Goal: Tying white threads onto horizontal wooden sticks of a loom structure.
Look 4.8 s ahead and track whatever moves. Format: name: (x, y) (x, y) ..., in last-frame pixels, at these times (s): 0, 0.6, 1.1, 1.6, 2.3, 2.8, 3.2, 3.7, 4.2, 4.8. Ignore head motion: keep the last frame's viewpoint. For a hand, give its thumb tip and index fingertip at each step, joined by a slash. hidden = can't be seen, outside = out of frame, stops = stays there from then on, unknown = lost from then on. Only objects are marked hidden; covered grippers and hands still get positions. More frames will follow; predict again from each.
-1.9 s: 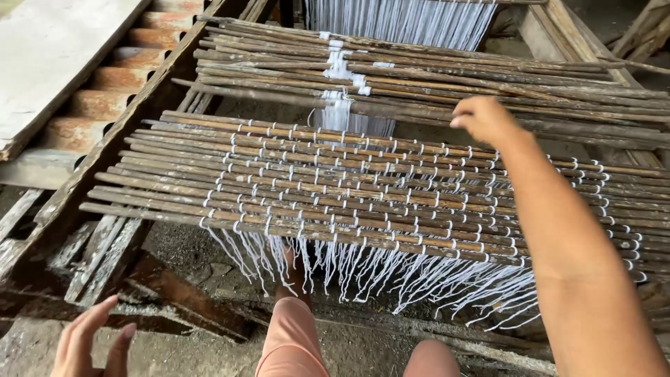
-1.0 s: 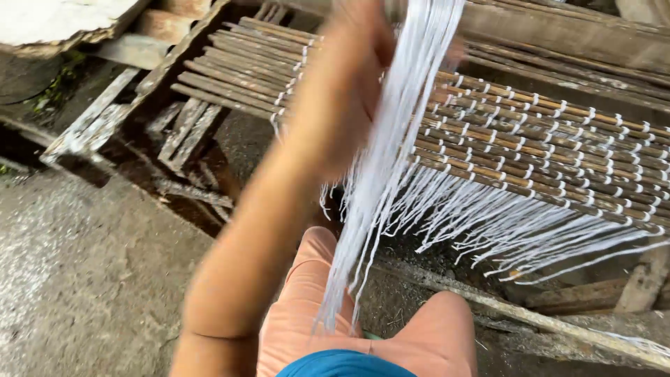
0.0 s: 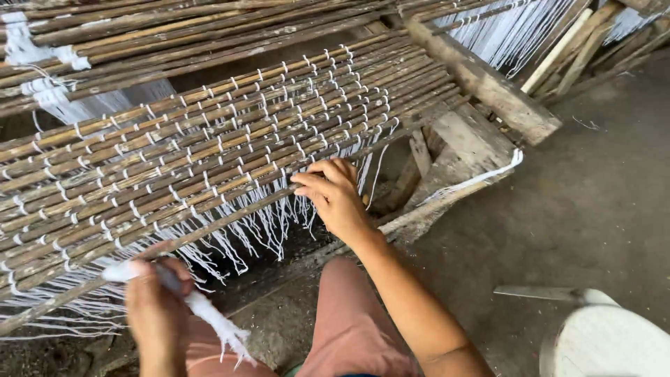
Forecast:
bundle of white threads: (183, 293) (208, 251) (205, 253) (204, 262) (190, 267) (175, 284) (168, 284) (174, 282) (193, 263) (192, 261)
left hand: (140, 266)/(179, 266) (202, 266)/(201, 260) (196, 260)/(198, 256) (200, 257)/(196, 254) (195, 263)/(199, 266) (176, 273)/(185, 266) (173, 273)/(183, 266) (175, 277)/(176, 272) (179, 275)/(187, 273) (174, 273)/(182, 269)
right hand: (298, 188)/(294, 179) (247, 254)/(236, 255) (197, 248)/(195, 242) (222, 234)/(221, 236) (226, 250)/(221, 235) (279, 209)/(260, 225) (388, 155)/(387, 162) (379, 189)/(363, 203) (209, 274)/(202, 266) (190, 261)/(191, 253)

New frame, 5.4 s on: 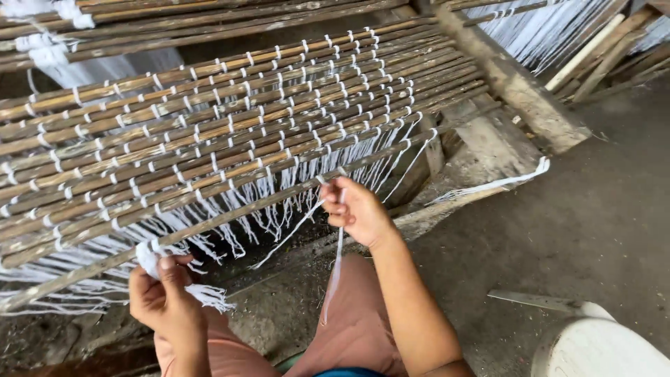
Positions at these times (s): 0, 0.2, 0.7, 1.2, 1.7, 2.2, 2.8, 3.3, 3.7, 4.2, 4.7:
bundle of white threads: (162, 270) (164, 269) (173, 259) (178, 248) (156, 257) (151, 265) (154, 259) (152, 252) (150, 255) (152, 255) (142, 266)
left hand: (164, 260)/(168, 264) (164, 259)/(166, 262) (170, 254)/(171, 254) (172, 259)/(177, 257) (161, 261)/(174, 263) (155, 256)/(168, 249) (159, 257)/(172, 252) (144, 266)/(155, 253) (141, 268)/(151, 262) (140, 267)/(151, 259) (115, 272)/(131, 264)
right hand: (332, 180)/(323, 190) (371, 165)/(364, 175) (327, 211)/(322, 217) (202, 256)/(199, 247) (182, 251)/(181, 238) (293, 191)/(278, 202) (312, 208)/(300, 222) (217, 278)/(220, 282) (181, 242)/(179, 239) (163, 266)/(161, 247) (193, 229)/(192, 226)

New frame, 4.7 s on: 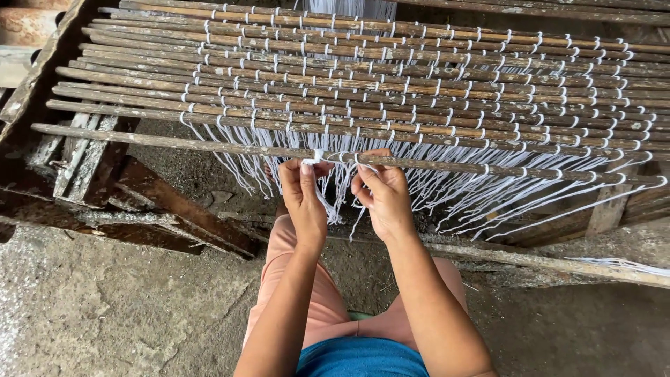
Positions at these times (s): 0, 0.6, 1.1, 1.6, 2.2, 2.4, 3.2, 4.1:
bundle of white threads: (316, 173) (315, 176) (334, 178) (333, 177) (336, 179) (336, 179) (337, 179) (329, 180)
left hand: (303, 167)/(311, 167) (314, 169)/(319, 169) (368, 182)/(368, 179) (358, 178)/(367, 175) (361, 181)/(371, 171) (362, 183)/(372, 173) (340, 190)/(341, 197) (335, 187)/(343, 191)
right hand: (360, 164)/(360, 161) (404, 171)/(393, 167) (377, 177)/(379, 170) (397, 171)/(396, 172) (428, 171)/(407, 172) (435, 169)/(406, 179) (404, 206)/(405, 210) (330, 183)/(335, 172)

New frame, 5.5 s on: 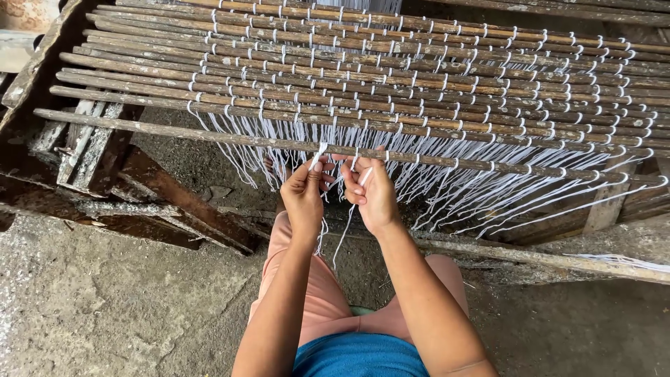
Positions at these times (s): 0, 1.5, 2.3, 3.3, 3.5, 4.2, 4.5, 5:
bundle of white threads: (317, 162) (260, 163) (257, 162) (218, 150) (222, 150) (240, 152) (225, 157) (227, 157)
left hand: (318, 165)/(327, 159) (245, 170)/(266, 161) (241, 168)/(253, 173) (218, 153)/(226, 158) (224, 157)/(232, 163) (220, 162)/(231, 165) (215, 166)/(228, 171) (213, 171)/(224, 171)
right hand: (377, 153)/(341, 157) (301, 197)/(288, 175) (277, 159)/(273, 155) (295, 150)/(287, 151) (307, 150)/(286, 154) (310, 239)/(319, 235) (291, 236)/(299, 243) (233, 160)/(232, 158)

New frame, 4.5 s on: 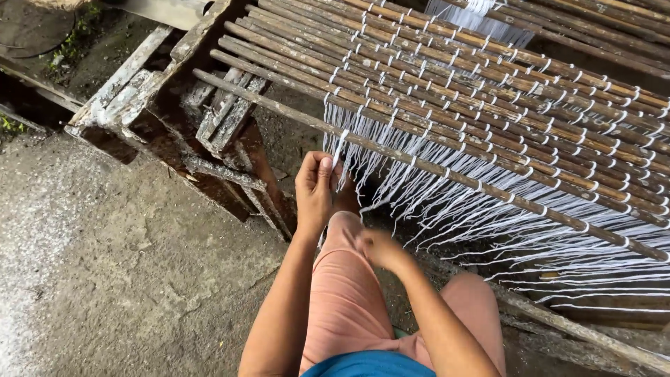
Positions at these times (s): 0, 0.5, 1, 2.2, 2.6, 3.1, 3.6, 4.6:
left hand: (327, 158)/(336, 165) (325, 161)/(333, 164) (328, 165)/(336, 170) (340, 152)/(341, 146) (346, 151)/(343, 148) (317, 132)/(318, 137) (309, 146)/(322, 148) (318, 144)/(333, 149)
right hand: (356, 240)/(360, 249) (339, 156)/(338, 153) (337, 154)/(336, 153) (339, 155)/(344, 151) (345, 154)/(345, 148) (362, 151)/(358, 152) (340, 150)/(336, 146) (346, 148)/(326, 161)

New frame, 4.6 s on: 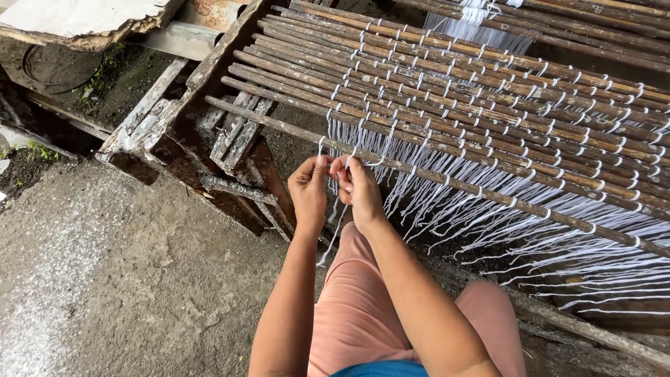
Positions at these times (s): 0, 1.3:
bundle of white threads: (335, 162) (354, 174)
right hand: (350, 157)/(331, 170) (359, 248)/(370, 244)

